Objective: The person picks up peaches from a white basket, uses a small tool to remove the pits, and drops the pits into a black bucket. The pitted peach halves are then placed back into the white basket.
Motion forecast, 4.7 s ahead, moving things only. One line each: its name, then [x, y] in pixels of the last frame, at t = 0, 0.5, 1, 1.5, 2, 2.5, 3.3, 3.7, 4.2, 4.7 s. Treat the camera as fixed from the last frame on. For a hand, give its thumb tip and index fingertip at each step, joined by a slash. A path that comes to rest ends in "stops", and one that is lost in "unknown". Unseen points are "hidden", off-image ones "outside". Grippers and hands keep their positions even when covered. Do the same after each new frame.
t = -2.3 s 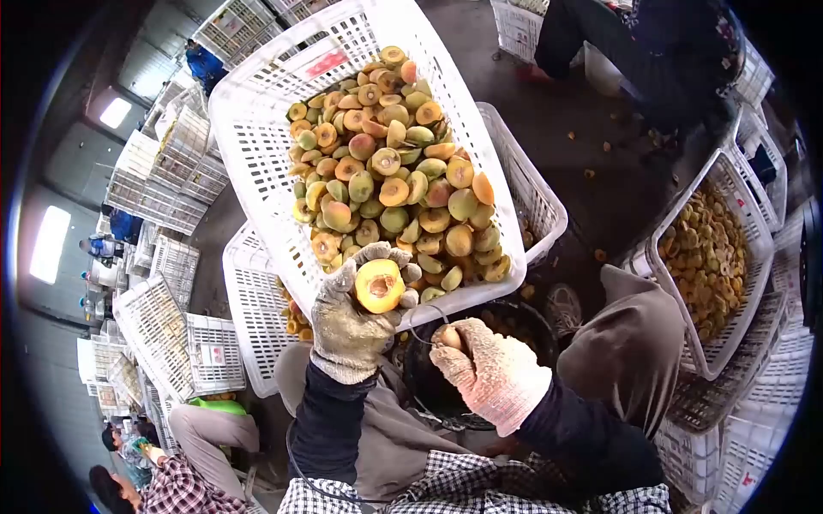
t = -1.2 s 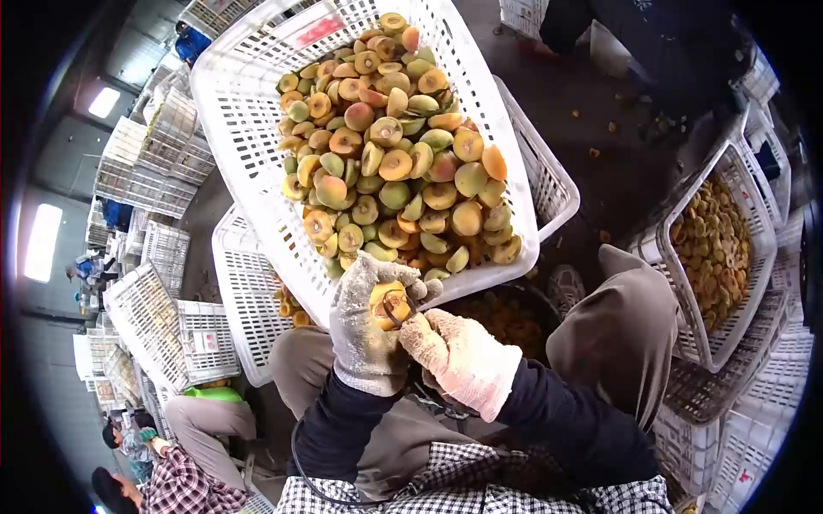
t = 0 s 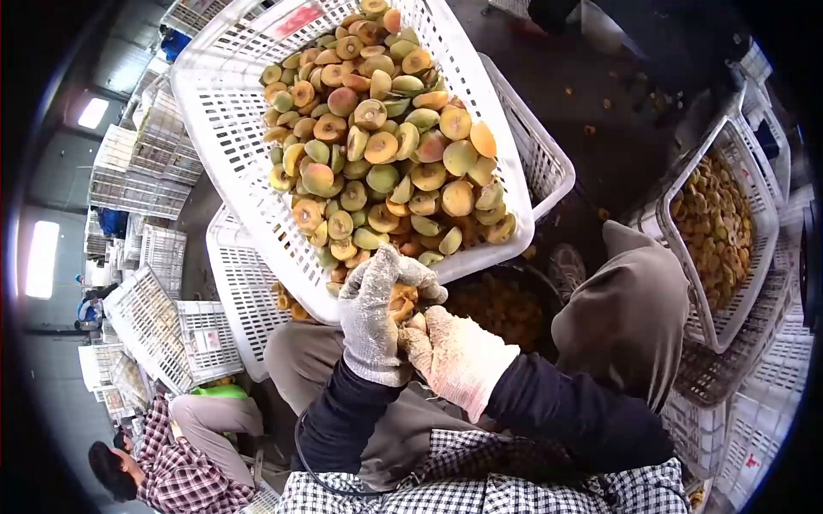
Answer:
metal loop pitting tool: [409, 323] [416, 327] [501, 349] [479, 331] [440, 300] [406, 273] [415, 269] [412, 295] [405, 315] [403, 326]
yellow peach half: hidden hidden hidden hidden [339, 237] [374, 255] [392, 263] [392, 279] [404, 294] [395, 296]
left hand: [375, 249]/[415, 277] [387, 243]/[408, 281] [218, 255]/[212, 251] [334, 214]/[323, 198] [296, 215]/[340, 199] [331, 229]/[369, 213] [355, 242]/[384, 235] [355, 227]/[403, 243] [393, 244]/[418, 271] [383, 237]/[390, 271]
right hand: [402, 333]/[414, 336] [430, 323]/[437, 370] [505, 360]/[519, 351] [550, 345]/[560, 337] [447, 328]/[457, 307] [409, 286]/[417, 296] [420, 287]/[411, 311] [410, 314]/[430, 310] [405, 326]/[419, 325] [413, 335]/[424, 368]

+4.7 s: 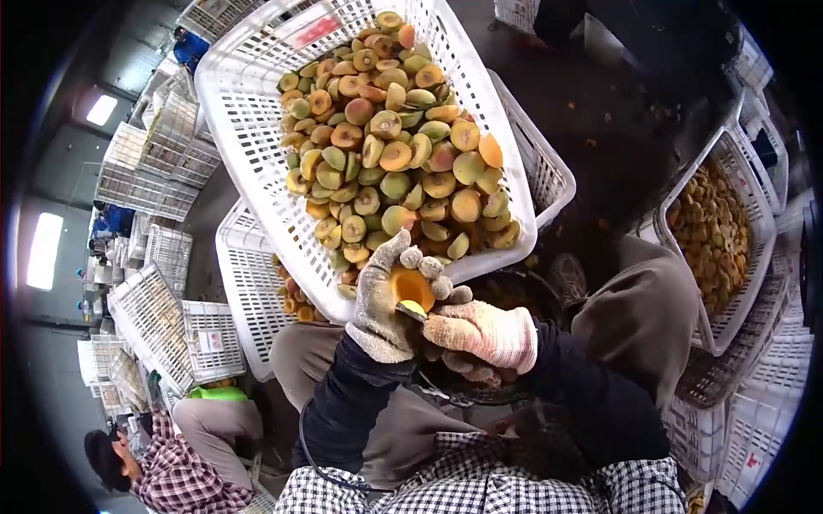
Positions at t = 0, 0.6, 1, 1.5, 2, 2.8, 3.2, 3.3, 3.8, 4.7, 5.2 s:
metal loop pitting tool: [418, 316] [529, 347] [531, 327] [443, 293] [425, 270] [422, 282] [424, 309] [422, 310] [427, 308] [446, 311] [513, 336]
yellow peach half: hidden hidden hidden [368, 243] [388, 262] [403, 281] [413, 303] [412, 304] [422, 295] [442, 297] hidden
peach pit: [411, 308] [525, 346] hidden hidden hidden hidden hidden hidden hidden hidden hidden
left hand: [400, 235]/[406, 265] [420, 239]/[408, 235] [414, 221]/[386, 204] [328, 227]/[366, 197] [344, 231]/[388, 234] [363, 260]/[392, 260] [364, 248]/[403, 283] [367, 251]/[403, 285] [394, 248]/[426, 270] [429, 241]/[443, 277] [249, 248]/[246, 251]
right hand: [427, 323]/[436, 357] [545, 360]/[552, 352] [536, 341]/[543, 329] [449, 324]/[461, 299] [431, 293]/[433, 293] [423, 306]/[420, 315] [428, 325]/[442, 324] [427, 324]/[434, 324] [433, 321]/[438, 324] [453, 318]/[463, 358] [521, 354]/[528, 349]

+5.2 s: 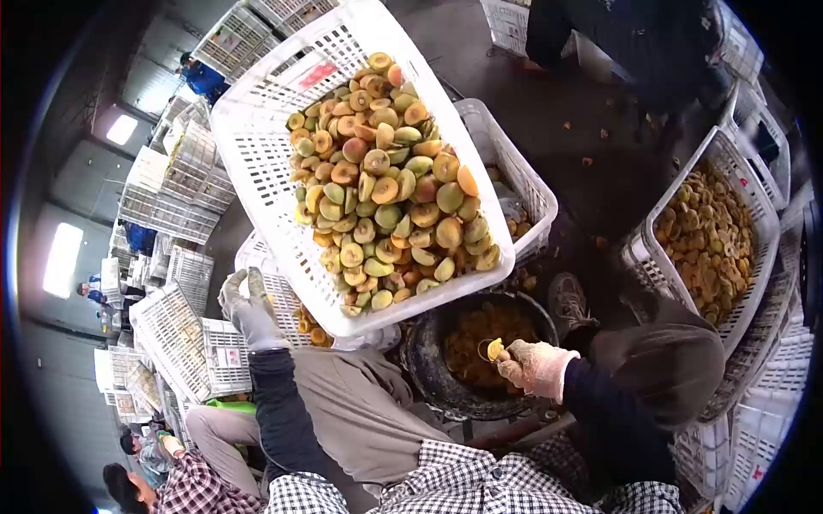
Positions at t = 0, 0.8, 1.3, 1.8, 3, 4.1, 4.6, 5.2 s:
metal loop pitting tool: [495, 352] [443, 312] [417, 314] [430, 328] [418, 335] [508, 325] [517, 303] [488, 308]
yellow peach half: hidden [413, 282] [405, 304] [420, 318] [419, 319] hidden hidden hidden
left hand: [260, 271]/[258, 273] [385, 267]/[417, 250] [367, 267]/[417, 283] [402, 278]/[430, 298] [397, 268]/[422, 304] [277, 263]/[262, 255] [458, 208]/[444, 171] [444, 186]/[444, 173]
right hand: [501, 368]/[511, 364] [443, 331]/[457, 324] [417, 335]/[433, 326] [441, 345]/[458, 337] [416, 344]/[427, 373] [507, 341]/[516, 339] [512, 316]/[522, 317] [484, 315]/[484, 319]

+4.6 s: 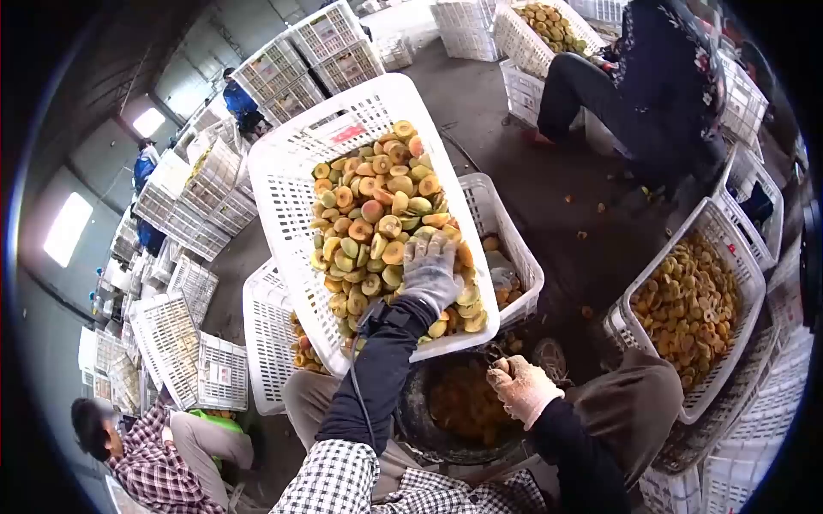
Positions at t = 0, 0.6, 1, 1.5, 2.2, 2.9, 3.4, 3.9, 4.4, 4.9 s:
metal loop pitting tool: [496, 361] [469, 362] [421, 362] [386, 349] [379, 357] [386, 360] [399, 365] [414, 369] [429, 372] [444, 376]
yellow peach half: hidden hidden hidden [366, 335] [368, 349] [378, 356] [400, 362] hidden hidden hidden
left hand: [455, 276]/[447, 242] [446, 255]/[447, 244] [363, 291]/[373, 287] [349, 306]/[372, 316] [351, 315]/[377, 331] [362, 318]/[389, 340] [391, 320]/[400, 344] [311, 308]/[307, 303] [432, 308]/[417, 294] [393, 304]/[392, 298]
right hand: [490, 372]/[500, 373] [465, 368]/[465, 371] [418, 374]/[425, 367] [384, 364]/[395, 359] [382, 366]/[395, 373] [386, 371]/[390, 394] [402, 373]/[409, 402] [481, 412]/[492, 413] [487, 407]/[503, 405] [442, 389]/[452, 375]

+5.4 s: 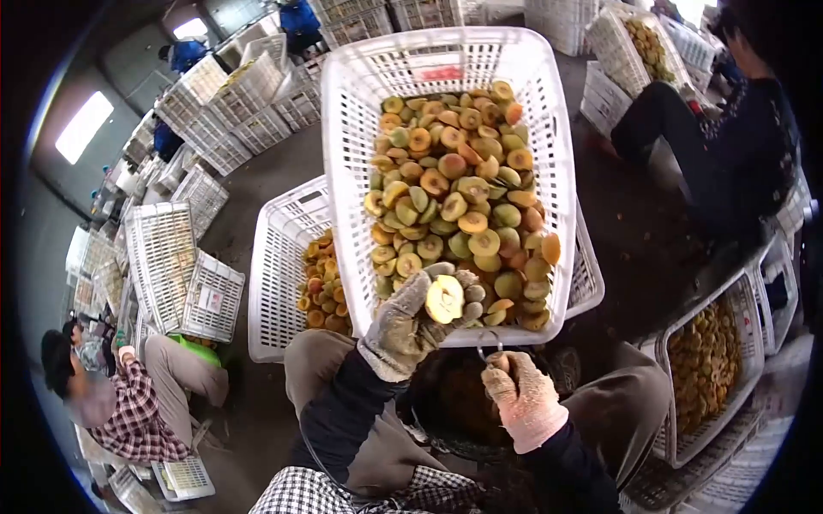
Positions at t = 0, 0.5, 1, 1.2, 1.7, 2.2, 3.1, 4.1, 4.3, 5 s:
metal loop pitting tool: [491, 351] [467, 347] [456, 355] [458, 361] [467, 365] [476, 370] [500, 405] [518, 390] [526, 400] [529, 386]
yellow peach half: [445, 298] [452, 333] [451, 344] [458, 345] [470, 350] [481, 356] [423, 345] hidden hidden hidden
orange peach half: hidden hidden hidden hidden hidden hidden hidden [446, 285] [309, 248] hidden
left hand: [420, 273]/[455, 273] [432, 292]/[466, 314] [439, 296]/[465, 324] [445, 298]/[465, 328] [454, 306]/[482, 332] [473, 312]/[493, 340] [418, 306]/[422, 313] [438, 283]/[432, 266] [323, 242]/[306, 220] [475, 248]/[465, 227]
right hand: [489, 374]/[494, 366] [465, 368]/[478, 358] [460, 366]/[459, 374] [458, 367]/[462, 372] [466, 375]/[470, 382] [478, 379]/[472, 390] [504, 421]/[509, 418] [523, 407]/[535, 404] [530, 411]/[540, 410] [532, 395]/[534, 397]

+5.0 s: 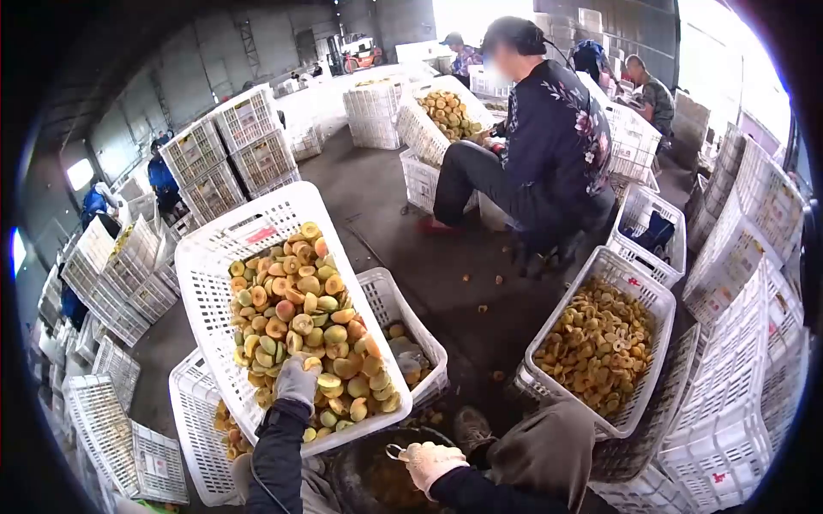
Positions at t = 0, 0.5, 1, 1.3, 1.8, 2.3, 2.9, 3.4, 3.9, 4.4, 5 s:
metal loop pitting tool: [399, 452] [340, 430] [321, 432] [314, 433] [320, 436] [339, 440] [361, 443] [344, 434] [330, 434] [332, 450] [332, 451]
yellow peach half: [311, 365] [310, 404] [306, 423] [310, 425] [324, 429] hidden hidden hidden hidden hidden hidden
yellow-green peach half: [329, 382] [329, 382] [329, 382] [329, 382] [329, 382] [329, 382] [329, 391] [328, 426] [327, 434] [331, 440] [335, 441]
left hand: [315, 368]/[304, 355] [291, 390]/[309, 382] [285, 399]/[308, 408] [291, 400]/[311, 412] [309, 399]/[320, 416] [225, 396]/[211, 392] [324, 383]/[327, 381] [305, 404]/[330, 405] [305, 406]/[327, 414] [320, 409]/[332, 421] [324, 408]/[334, 423]
right hand: [402, 458]/[412, 458] [339, 444]/[350, 440] [322, 441]/[335, 440] [315, 437]/[326, 449] [325, 439]/[338, 463] [407, 487]/[414, 486] [366, 454]/[377, 454] [348, 441]/[359, 446] [332, 440]/[338, 462] [330, 461]/[337, 462] [340, 450]/[351, 474]

